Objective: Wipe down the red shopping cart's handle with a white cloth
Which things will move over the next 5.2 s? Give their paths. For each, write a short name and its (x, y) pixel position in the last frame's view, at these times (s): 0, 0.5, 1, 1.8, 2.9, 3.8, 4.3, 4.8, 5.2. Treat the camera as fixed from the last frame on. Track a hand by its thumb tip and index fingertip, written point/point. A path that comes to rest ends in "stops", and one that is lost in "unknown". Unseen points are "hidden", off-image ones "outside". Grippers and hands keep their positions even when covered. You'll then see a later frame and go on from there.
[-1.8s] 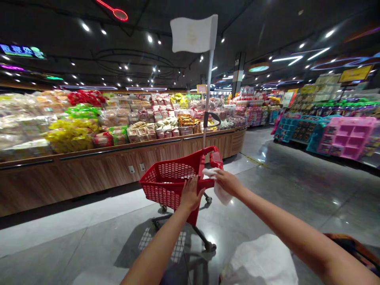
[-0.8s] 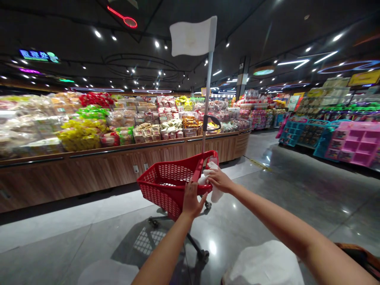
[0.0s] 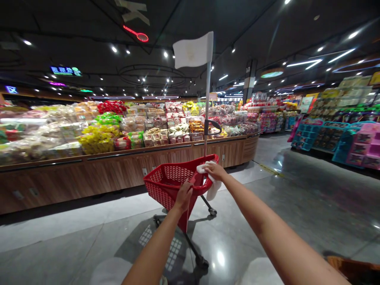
red shopping cart with flag: (180, 184) (176, 183) (173, 184) (174, 187) (175, 190) (187, 182) (187, 189) (187, 191) (189, 192)
white cloth: (211, 181) (196, 191) (199, 182) (196, 186) (196, 196) (197, 198) (197, 198) (194, 202) (197, 202)
left hand: (192, 189)/(196, 187) (190, 171)/(191, 173) (186, 183)/(182, 178) (183, 184)/(180, 180) (151, 182)/(151, 187) (194, 180)/(193, 184) (182, 190)/(182, 198) (172, 196)/(171, 205) (169, 195)/(169, 204)
right hand: (205, 169)/(202, 167) (189, 174)/(188, 172) (195, 171)/(191, 169) (190, 170)/(189, 171) (190, 187)/(185, 184) (201, 186)/(196, 180) (194, 178)/(195, 174) (190, 187)/(185, 183) (192, 195)/(189, 190)

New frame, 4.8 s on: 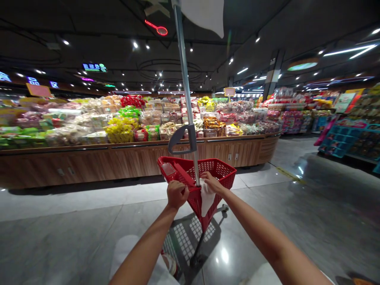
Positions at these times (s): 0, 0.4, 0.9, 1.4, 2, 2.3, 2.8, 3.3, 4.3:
red shopping cart with flag: (201, 184) (203, 186) (204, 186) (203, 185) (204, 185) (206, 185) (209, 187) (209, 189) (210, 193)
white cloth: (206, 196) (209, 196) (207, 193) (205, 196) (206, 200) (211, 196) (203, 198) (197, 201) (215, 209)
left hand: (186, 187)/(185, 196) (183, 186)/(183, 194) (185, 186)/(184, 194) (185, 185)/(184, 193) (185, 184)/(184, 192) (182, 183)/(182, 189) (195, 184)/(194, 184) (192, 184)/(191, 187) (193, 186)/(194, 191)
right hand: (203, 180)/(199, 177) (205, 189)/(202, 184) (204, 179)/(200, 176) (203, 178)/(202, 182) (200, 192)/(197, 184) (206, 188)/(203, 185) (204, 191)/(201, 187) (191, 193)/(192, 185) (210, 197)/(210, 196)

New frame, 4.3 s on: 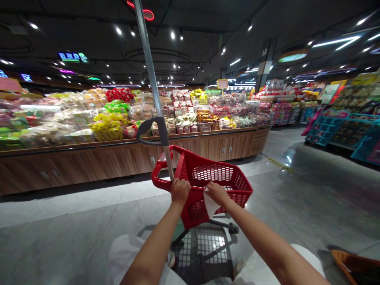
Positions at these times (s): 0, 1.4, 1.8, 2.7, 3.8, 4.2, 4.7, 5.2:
red shopping cart with flag: (205, 187) (209, 185) (204, 184) (204, 183) (196, 174) (195, 175) (190, 174) (187, 174)
white cloth: (210, 203) (208, 202) (228, 203) (232, 203) (217, 207) (228, 206) (210, 210) (209, 204)
left hand: (188, 182)/(189, 186) (192, 180)/(191, 184) (186, 180)/(186, 184) (202, 185)/(200, 186) (212, 191)/(210, 190) (213, 192)/(210, 195) (187, 189)/(189, 188) (195, 196)/(193, 190)
right hand: (205, 191)/(205, 190) (204, 190)/(202, 186) (224, 193)/(223, 191) (234, 193)/(231, 189) (216, 202)/(210, 194) (230, 200)/(222, 198) (211, 201)/(205, 199) (208, 195)/(203, 194)

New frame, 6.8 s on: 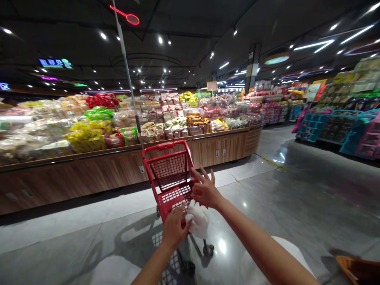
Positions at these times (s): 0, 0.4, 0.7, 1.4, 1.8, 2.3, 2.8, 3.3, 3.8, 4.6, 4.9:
red shopping cart with flag: (175, 186) (178, 185) (180, 183) (180, 179) (180, 177) (180, 177) (180, 177) (180, 177) (180, 177) (180, 182) (181, 183)
white cloth: (198, 219) (203, 215) (185, 222) (190, 211) (200, 202) (194, 204) (200, 209) (202, 208) (202, 206) (186, 215) (178, 213)
left hand: (190, 219)/(187, 204) (205, 212)/(201, 204) (176, 229)/(182, 223) (193, 211)/(189, 194) (197, 192)/(196, 195) (185, 184)/(187, 190) (192, 190)/(182, 181) (189, 188)/(189, 180) (190, 206)/(193, 203) (203, 211)/(201, 206) (181, 223)/(187, 214)
right hand: (193, 193)/(193, 193) (202, 203)/(196, 200) (202, 201)/(200, 206) (193, 205)/(194, 208) unknown

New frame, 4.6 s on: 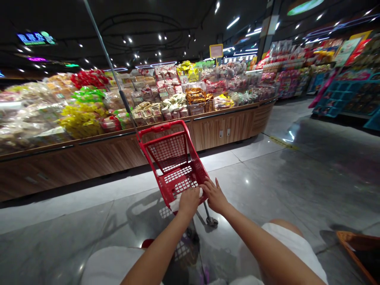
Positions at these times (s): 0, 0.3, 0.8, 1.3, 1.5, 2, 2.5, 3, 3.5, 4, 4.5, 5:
red shopping cart with flag: (176, 168) (177, 169) (180, 166) (184, 165) (187, 164) (189, 168) (181, 174) (177, 179) (175, 182) (175, 183) (174, 181) (170, 183)
white cloth: (183, 200) (174, 199) (188, 191) (173, 176) (180, 177) (183, 178) (196, 189) (178, 189) (191, 195) (195, 196) (178, 193) (156, 191)
left hand: (201, 197)/(198, 191) (178, 209)/(183, 200) (201, 202)/(203, 192) (178, 182)/(181, 178) (187, 184)/(189, 179) (188, 181)/(190, 176) (208, 193)/(209, 186) (196, 191)/(193, 187) (202, 200)/(203, 191) (209, 201)/(207, 192) (190, 198)/(191, 188) (165, 191)/(169, 186)
right hand: (209, 198)/(199, 186) (210, 197)/(201, 189) (205, 196)/(197, 187) (205, 193)/(204, 195) (198, 193)/(194, 186) (215, 191)/(215, 189) (213, 197)/(214, 191) (214, 200)/(214, 192) (215, 202)/(215, 197) (214, 200)/(212, 194) (212, 198)/(210, 191) (212, 195)/(208, 187)

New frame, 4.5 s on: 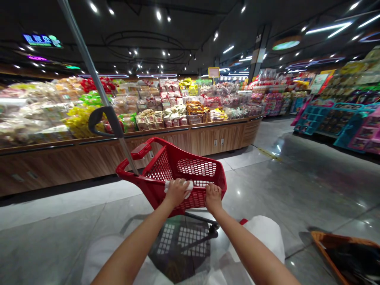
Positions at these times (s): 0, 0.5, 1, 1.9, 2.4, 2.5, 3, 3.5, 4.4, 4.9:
red shopping cart with flag: (176, 178) (173, 180) (166, 180) (173, 176) (184, 174) (186, 174) (192, 174) (194, 169) (195, 170) (190, 170)
white cloth: (179, 188) (161, 185) (168, 186) (125, 173) (139, 168) (146, 167) (161, 158) (178, 163) (169, 160) (166, 163)
left hand: (190, 192)/(191, 184) (168, 186)/(172, 181) (176, 187)/(180, 183) (130, 173)/(132, 167) (141, 175)/(146, 165) (146, 173)/(151, 164) (159, 161)/(163, 154) (187, 166)/(186, 160) (179, 154)/(178, 156) (181, 156)/(178, 158)
right hand: (208, 194)/(205, 188) (207, 191)/(204, 185) (191, 193)/(187, 182) (172, 190)/(170, 175) (167, 186)/(169, 175) (169, 183)/(173, 174) (194, 174)/(193, 175) (183, 177)/(188, 173) (202, 171)/(202, 168) (203, 169)/(201, 168)

